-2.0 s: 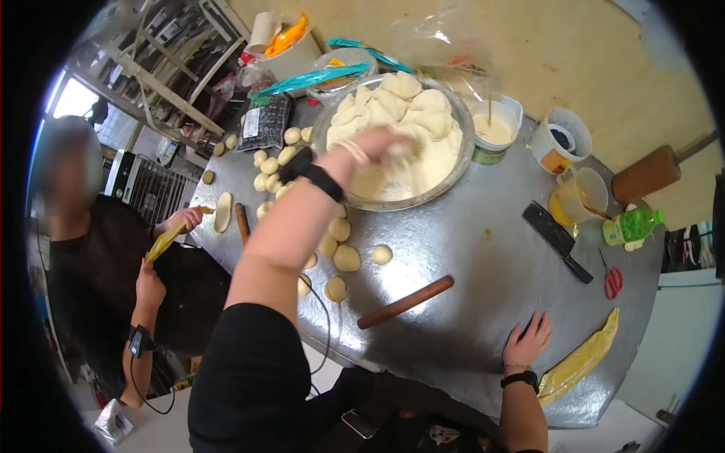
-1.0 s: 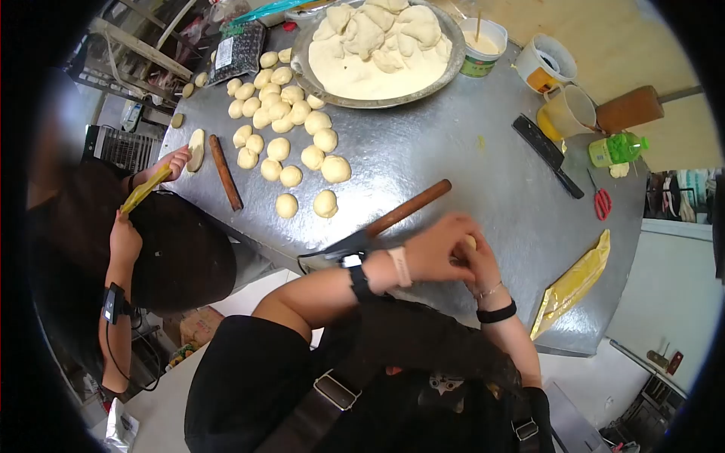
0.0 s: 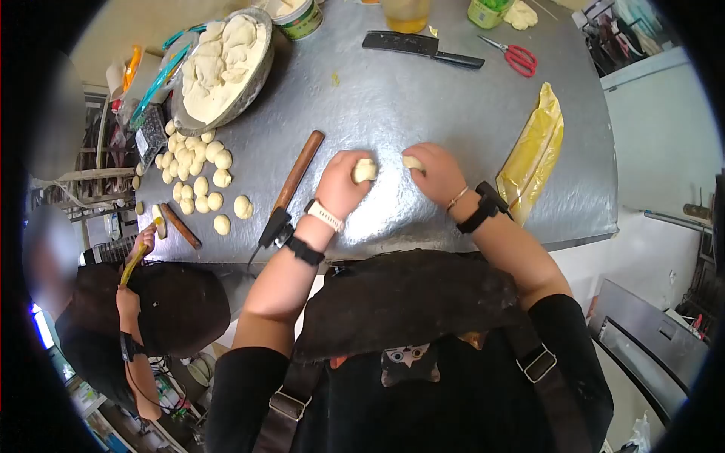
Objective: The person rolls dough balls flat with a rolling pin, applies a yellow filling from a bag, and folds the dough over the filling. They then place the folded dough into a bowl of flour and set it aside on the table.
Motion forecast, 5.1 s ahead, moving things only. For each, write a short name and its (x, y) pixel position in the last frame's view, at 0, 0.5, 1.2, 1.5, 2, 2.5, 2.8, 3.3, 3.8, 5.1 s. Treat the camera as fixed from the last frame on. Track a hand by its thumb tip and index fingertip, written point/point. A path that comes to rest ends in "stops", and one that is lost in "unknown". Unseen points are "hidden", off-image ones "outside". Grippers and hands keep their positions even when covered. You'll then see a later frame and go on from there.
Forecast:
wooden rolling pin: (297, 173) (297, 173) (395, 171) (382, 112) (384, 155) (401, 220) (387, 160) (375, 106) (293, 190) (288, 200)
yellow piping bag: (532, 155) (532, 155) (532, 155) (532, 155) (532, 155) (532, 155) (532, 155) (527, 155) (519, 171) (496, 171)
small dough piece: (413, 163) (411, 159) (408, 154) (407, 144) (409, 147) (411, 166) (409, 164) (400, 156) stops
large dough piece: (364, 171) (374, 164) (368, 158) (363, 152) (370, 152) (373, 169) (372, 170) (364, 167) stops
left hand: (368, 185)/(368, 155) (381, 182)/(367, 145) (372, 171)/(359, 142) (351, 75)/(346, 68) (355, 131)/(351, 122) (371, 231)/(374, 207) (362, 154)/(341, 127) (360, 117)/(353, 103) (292, 216)/(281, 210) (332, 236)/(327, 224)
right hand: (412, 172)/(405, 154) (395, 186)/(396, 140) (419, 171)/(421, 138) (393, 71)/(401, 53) (414, 143)/(412, 115) (435, 227)/(425, 202) (417, 151)/(419, 122) (523, 120)/(564, 114) (520, 187)/(516, 153) (420, 163)/(435, 161)

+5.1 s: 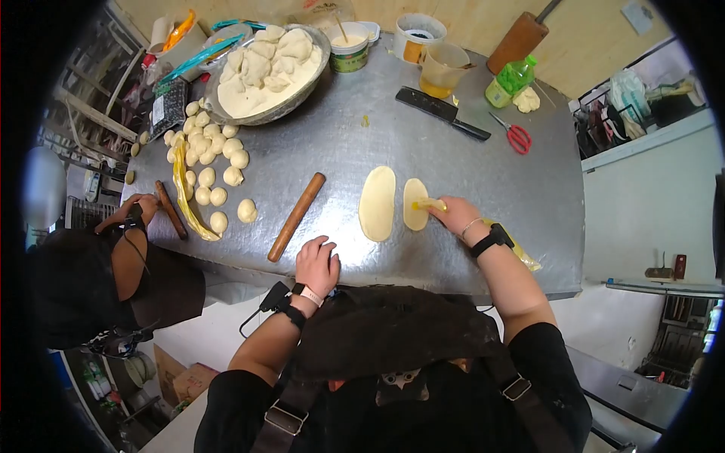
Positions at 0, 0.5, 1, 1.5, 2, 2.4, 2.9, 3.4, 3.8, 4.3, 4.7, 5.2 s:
yellow piping bag: (487, 226) (485, 220) (462, 214) (461, 214) (477, 196) stops
small dough piece: (416, 204) (416, 204) (416, 204) (416, 204) (416, 204) (416, 204) (416, 204) (420, 211) (418, 218) (419, 217) (419, 218) (427, 220)
large dough piece: (377, 203) (377, 203) (377, 203) (377, 205) (379, 220) (375, 223) (377, 220) (372, 212) stops
left hand: (335, 258)/(333, 246) (334, 258)/(333, 246) (334, 257)/(333, 242) (380, 174)/(375, 166) (371, 219)/(375, 209) (361, 250)/(363, 230) (362, 208)/(360, 203) (414, 201)/(418, 194) (401, 239)/(409, 220) (396, 237)/(403, 224) (400, 249)/(414, 234) (422, 212)/(423, 202)
right hand: (428, 209)/(438, 210) (418, 201)/(429, 196) (388, 200)/(399, 202) (412, 192)/(418, 186) (391, 224)/(387, 213) (388, 253)/(390, 229) (399, 215)/(399, 202) (430, 210)/(430, 206) (425, 237)/(429, 220) (428, 236)/(429, 219) (422, 255)/(422, 239) (446, 214)/(443, 204)

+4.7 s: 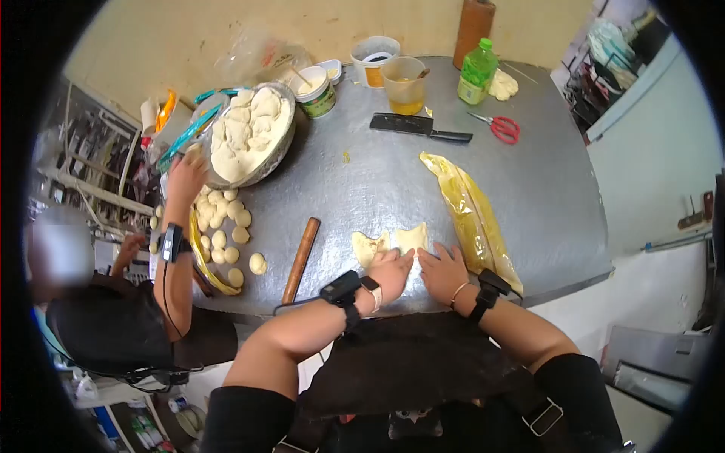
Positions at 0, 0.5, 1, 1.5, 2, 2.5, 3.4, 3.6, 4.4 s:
small dough piece: (411, 239) (420, 239) (389, 227) (331, 100) (289, 118) (266, 107) (234, 92) hidden hidden
large dough piece: (368, 247) (368, 247) (368, 247) (368, 247) (368, 247) (368, 247) (368, 247) (368, 247) (218, 132)
left hand: (401, 274)/(411, 256) (413, 232)/(413, 223) (399, 240)/(402, 229) (352, 109)/(352, 103) (305, 122)/(304, 116) (264, 165)/(264, 165) (239, 85)/(227, 90) (351, 186)/(351, 165) (216, 138)/(215, 129)
right hand: (424, 275)/(422, 259) (439, 229)/(435, 219) (423, 208)/(427, 187) stops

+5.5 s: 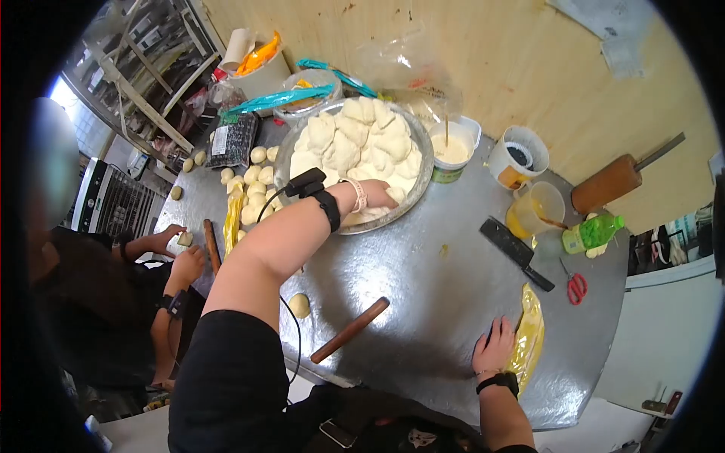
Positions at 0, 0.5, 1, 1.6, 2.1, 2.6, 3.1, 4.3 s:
wooden rolling pin: (350, 330) (350, 330) (350, 330) (350, 330) (350, 330) (340, 340) (436, 336) (472, 367)
large dough piece: (392, 195) (363, 175) (363, 175) hidden hidden hidden hidden hidden
dough piece: (299, 306) (299, 306) (299, 306) (299, 306) (299, 306) (299, 306) (299, 306) (435, 364)
dough piece: (266, 302) (266, 302) (266, 302) (266, 302) (266, 302) (266, 302) (266, 302) (389, 343)
left hand: (397, 204)/(386, 186) (292, 168)/(279, 156) (314, 286)/(303, 266) (367, 139)/(369, 138) (278, 207)/(282, 203) (278, 409)/(268, 395) (296, 329)/(296, 310) (384, 356)/(401, 336)
right hand: (484, 338)/(497, 321) (484, 336)/(497, 320) (396, 287)/(400, 269) (440, 339)/(443, 331) (437, 333)/(438, 323) (374, 330)/(359, 310) (454, 355)/(456, 344) (436, 378)/(435, 364)

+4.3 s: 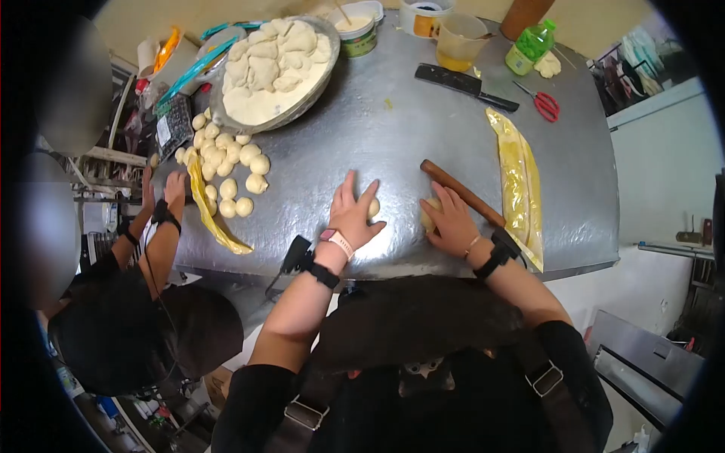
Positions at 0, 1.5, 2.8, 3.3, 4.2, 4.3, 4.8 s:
wooden rolling pin: (464, 195) (400, 179) (404, 239) (314, 220) (301, 222) stops
yellow piping bag: (519, 187) (519, 187) (519, 187) (505, 190) (485, 213) (478, 222) (477, 223)
dough piece: (429, 213) (416, 189) (414, 201) stops
dough piece: (370, 207) (376, 190) (373, 201) stops
left hand: (371, 221)/(375, 190) (374, 194)/(367, 165) (382, 251)/(377, 221) (312, 255)/(299, 245) (304, 246)/(291, 236) stops
right hand: (434, 224)/(423, 205) (421, 190)/(424, 165) (424, 251)/(434, 206) (505, 201)/(514, 174) (452, 194)/(456, 182) (442, 204)/(448, 194) (430, 205)/(442, 203)

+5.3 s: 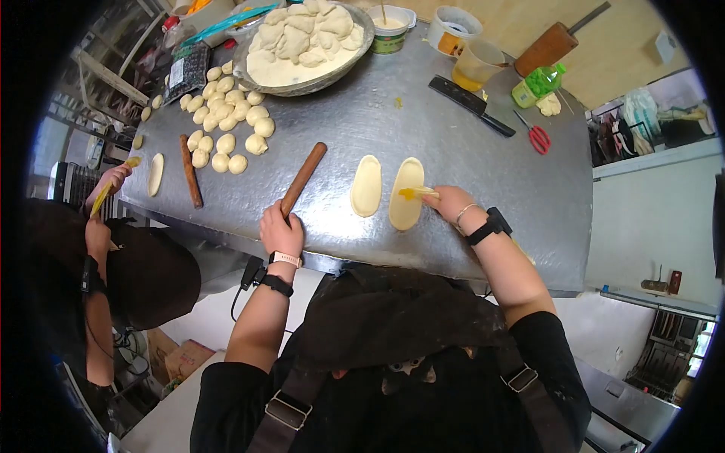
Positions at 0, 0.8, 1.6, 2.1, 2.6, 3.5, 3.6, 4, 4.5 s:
yellow piping bag: (462, 217) (423, 196) (466, 186) stops
dough piece: (407, 194) (407, 194) (407, 194) (407, 194) (407, 194) (407, 194) (407, 194) (408, 196) (408, 208)
dough piece: (366, 186) (366, 186) (367, 189) (367, 201) stops
left hand: (291, 216)/(279, 201) (290, 217)/(278, 200) (359, 165)/(360, 161) (349, 231)/(354, 213) (343, 199)/(351, 185) (361, 240)/(365, 231) (371, 232)/(369, 230) (411, 162)/(409, 156) (389, 237)/(400, 218)
right hand: (423, 197)/(433, 201) (377, 183)/(389, 188) (380, 170)/(381, 167) (377, 228)/(375, 208) (381, 204)/(383, 187) (383, 238)/(381, 226) (401, 216)/(403, 210) (419, 165)/(422, 160) (418, 240)/(419, 224)

